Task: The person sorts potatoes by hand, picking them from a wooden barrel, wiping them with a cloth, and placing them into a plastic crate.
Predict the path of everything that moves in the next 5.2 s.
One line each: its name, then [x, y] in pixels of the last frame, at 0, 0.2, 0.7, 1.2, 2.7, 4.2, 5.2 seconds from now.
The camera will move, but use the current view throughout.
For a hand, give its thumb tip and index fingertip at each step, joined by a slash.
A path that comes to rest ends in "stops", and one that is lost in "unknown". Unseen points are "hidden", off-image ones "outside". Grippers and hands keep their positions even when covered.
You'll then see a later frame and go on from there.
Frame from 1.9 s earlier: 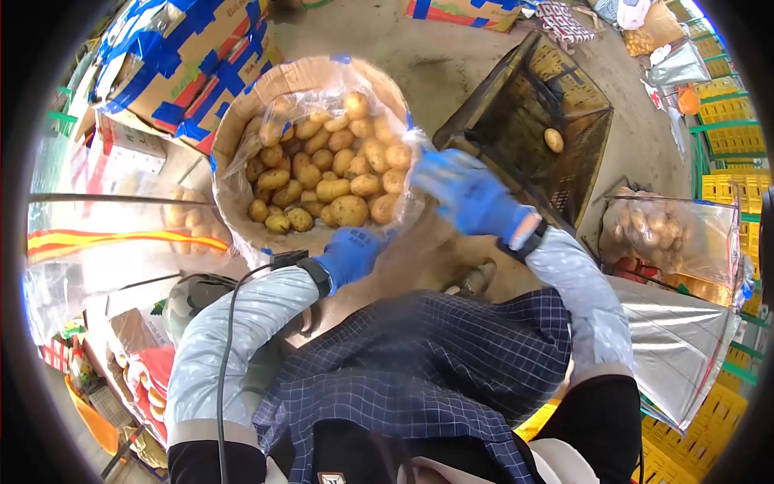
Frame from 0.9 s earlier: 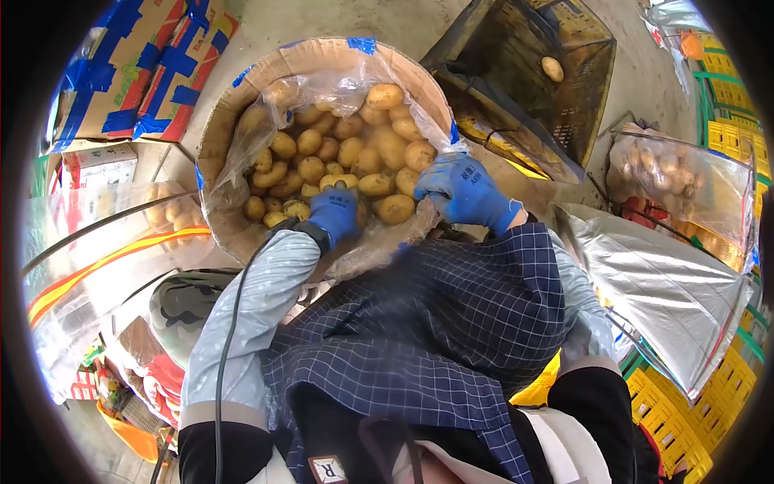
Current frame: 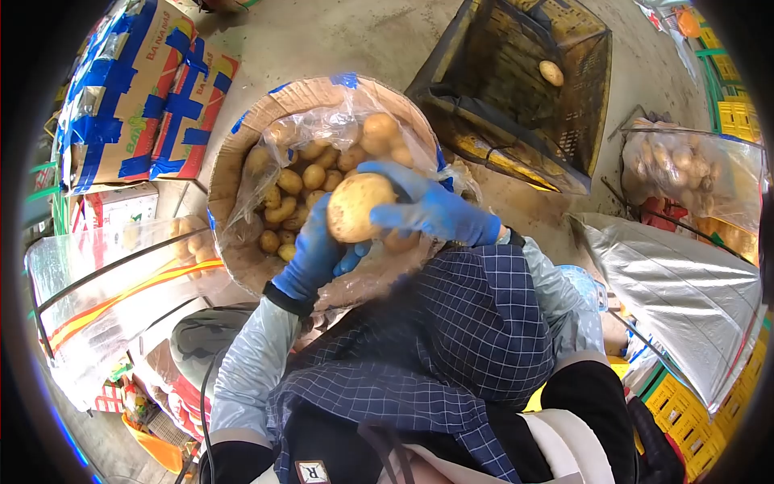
large yellow potato: [360, 206] [395, 185] [512, 101] [505, 18] stops
yellow potato: [400, 240] [400, 240] [400, 240] [403, 236] [474, 113] [466, 73] [466, 73]
large round potato: [379, 131] [379, 131] [379, 131] [379, 131] [382, 128] [392, 145] hidden
left hand: [331, 192]/[369, 211] [348, 185]/[369, 202] [412, 244]/[396, 218] [411, 243]/[402, 224] [394, 138]/[374, 120] [392, 178]/[391, 121] [60, 366]/[56, 363]
right hand: [375, 206]/[367, 172] [403, 185]/[391, 151] [497, 109]/[525, 79] [489, 106]/[494, 92] [491, 113]/[502, 100] [403, 168]/[389, 125] [355, 258]/[341, 236]

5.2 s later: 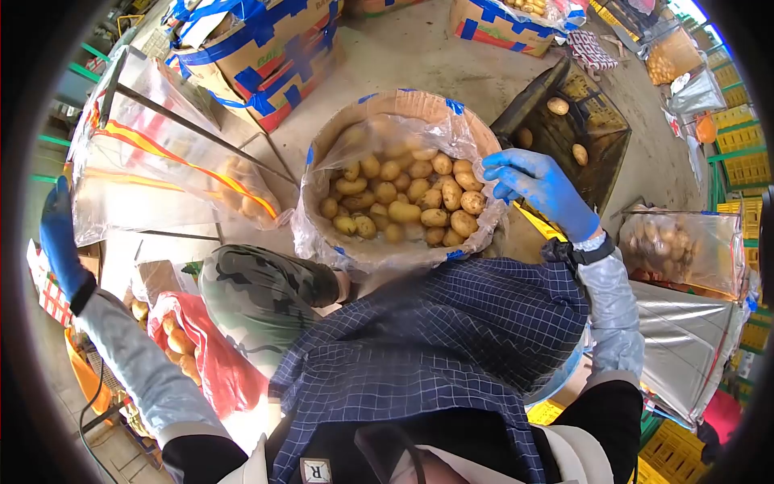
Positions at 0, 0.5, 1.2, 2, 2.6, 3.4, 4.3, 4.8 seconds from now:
yellow potato: hidden hidden hidden hidden hidden [398, 169] [455, 111] hidden
left hand: [59, 189]/[55, 185] [307, 117]/[312, 116] [330, 113]/[335, 113] [413, 149]/[421, 126] [384, 124]/[390, 120] [370, 135]/[374, 124] [387, 115]/[399, 116] [349, 86]/[362, 87]
right hand: [501, 176]/[486, 169] [349, 181]/[340, 171] [343, 187]/[340, 177] [428, 130]/[398, 162] [533, 146]/[537, 141] [402, 146]/[384, 162] [456, 125]/[448, 105] [408, 157]/[408, 143]

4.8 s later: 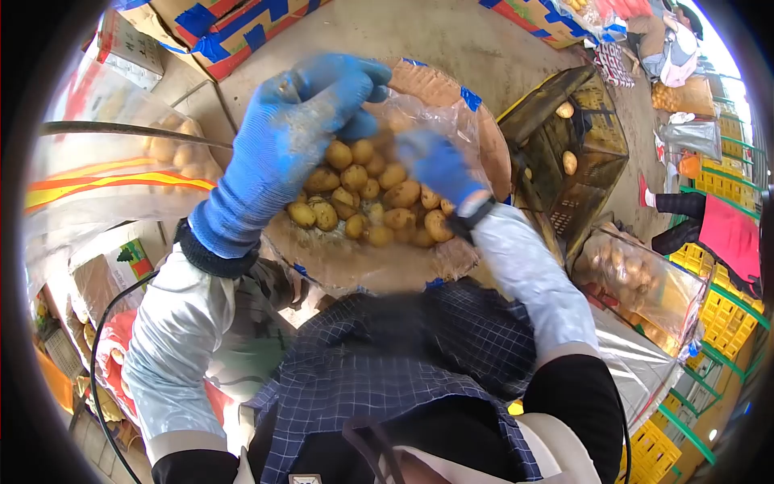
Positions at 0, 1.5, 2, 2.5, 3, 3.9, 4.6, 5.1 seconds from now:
yellow potato: hidden [532, 188] [549, 202] stops
large oblong potato: hidden hidden hidden hidden hidden [430, 205] [458, 206] [476, 190]
small oval potato: hidden hidden hidden hidden hidden [484, 264] [524, 303] [518, 276]
left hand: [360, 79]/[380, 79] [390, 121]/[397, 116] [369, 126]/[374, 117] [360, 141]/[367, 124] [392, 158]/[396, 146] [405, 238]/[423, 172] [425, 149]/[455, 222] [428, 162]/[427, 208]
right hand: [398, 155]/[401, 135] [541, 177]/[532, 175] [335, 185]/[333, 162] [562, 163]/[533, 161] [415, 191]/[414, 177] [459, 206]/[433, 186] [541, 229]/[502, 212] [517, 210]/[481, 183]

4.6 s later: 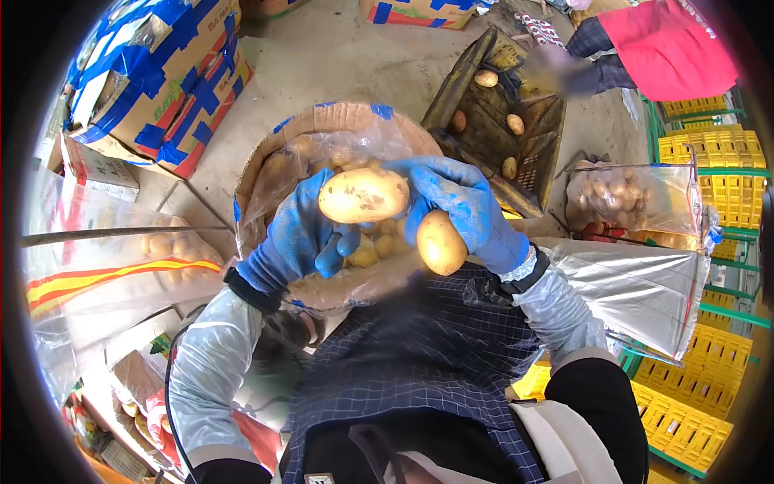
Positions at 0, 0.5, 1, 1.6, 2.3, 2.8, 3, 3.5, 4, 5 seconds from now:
large oblong potato: [363, 195] [379, 177] [487, 146] [474, 125] stops
small oval potato: [441, 243] [441, 227] [494, 165] [423, 212] [443, 184] [486, 163] [490, 152] [476, 142] hidden hidden
yellow potato: hidden hidden hidden [358, 231] [402, 167] [476, 146] [480, 140] [463, 131] stops
long yellow potato: hidden hidden hidden hidden hidden [372, 203] [390, 191] [378, 211] [409, 200] [399, 184]
left hand: [322, 166]/[366, 207] [328, 174]/[351, 208] [301, 248]/[295, 243] [350, 206]/[369, 221] [358, 259]/[355, 247] [360, 191]/[384, 203] [370, 173]/[402, 190] [358, 202]/[382, 208] [384, 211]/[391, 206] [386, 210]/[374, 169]
right hand: [419, 178]/[389, 182] [403, 175]/[382, 171] [497, 141]/[480, 147] [398, 201]/[387, 190] [426, 164]/[404, 163] [490, 141]/[474, 141] [483, 142]/[484, 140] [492, 144]/[485, 144] [421, 214]/[402, 176] [417, 206]/[401, 157]

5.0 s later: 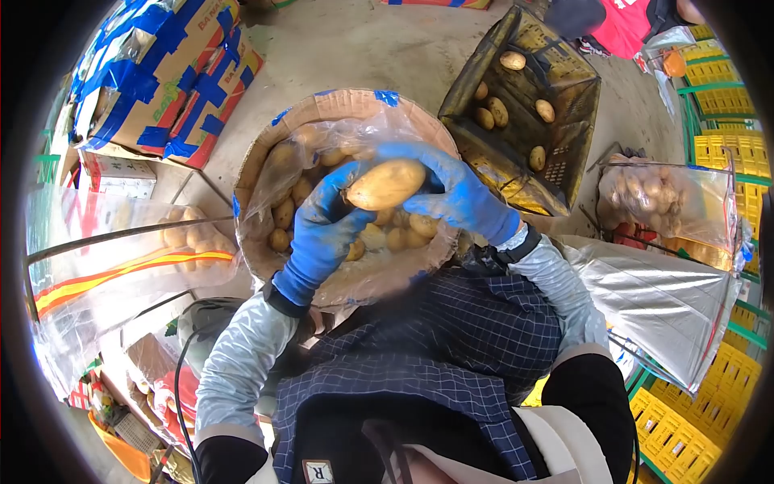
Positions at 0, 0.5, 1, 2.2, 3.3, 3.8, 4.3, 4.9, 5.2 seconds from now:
long yellow potato: [386, 184] [391, 183] [492, 129] hidden hidden hidden hidden hidden hidden
large blemished potato: hidden hidden hidden [405, 219] [304, 237] [348, 218] [361, 199] [493, 118] [514, 140]
left hand: [373, 212]/[361, 167] [351, 183]/[356, 181] [349, 229]/[341, 219] [371, 234]/[405, 191] [259, 235]/[328, 211] [311, 224]/[351, 226] [323, 197]/[344, 187] [313, 254]/[312, 236] [343, 246]/[343, 239]
right hand: [406, 209]/[386, 154] [404, 191]/[388, 164] [500, 137]/[502, 118] [722, 326]/[728, 321] [369, 227]/[366, 202] [351, 244]/[337, 189] [365, 185]/[357, 177] [505, 113]/[496, 111] [526, 143]/[519, 142]

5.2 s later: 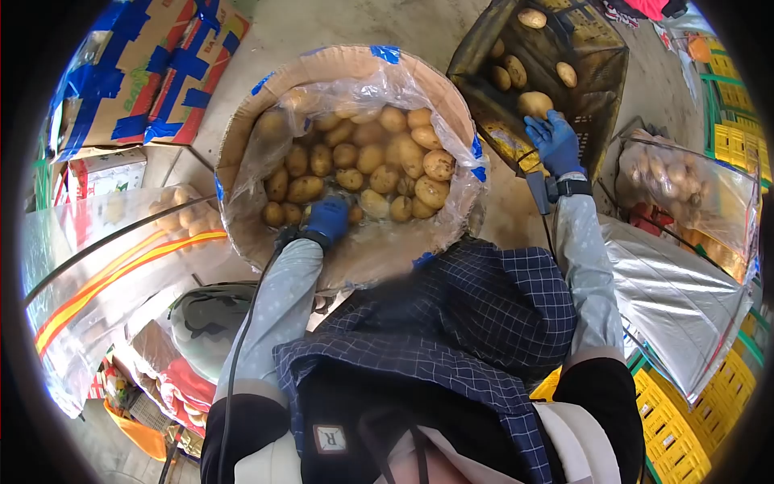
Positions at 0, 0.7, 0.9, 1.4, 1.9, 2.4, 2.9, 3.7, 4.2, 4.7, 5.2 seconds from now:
large blemished potato: [535, 105] [567, 100] stops
oval yellow potato: hidden [349, 189] [346, 199] [341, 196] [376, 182] hidden hidden [513, 104] stops
small yellow potato: hidden hidden hidden hidden [551, 3] [558, 35] stops
large dirt-spotted potato: hidden hidden hidden hidden hidden hidden [408, 102] [390, 137] [370, 170] [372, 170] [377, 171]
left hand: [343, 217]/[342, 209] [343, 209]/[348, 165] [350, 225]/[337, 171] [351, 223]/[331, 168] [366, 214]/[354, 165] [364, 118]/[345, 100] [425, 116]/[395, 93] [354, 135]/[379, 116] [330, 175]/[372, 151] [350, 179]/[367, 145] [369, 190]/[365, 143]
right hand: [549, 110]/[541, 109] [380, 199]/[365, 161] [372, 207]/[359, 167] [376, 173]/[374, 162] [383, 188]/[376, 166] [532, 110]/[537, 106] [511, 97]/[506, 89] [423, 136]/[408, 117] [400, 177]/[390, 138] [384, 186]/[385, 142] [385, 183]/[387, 144]

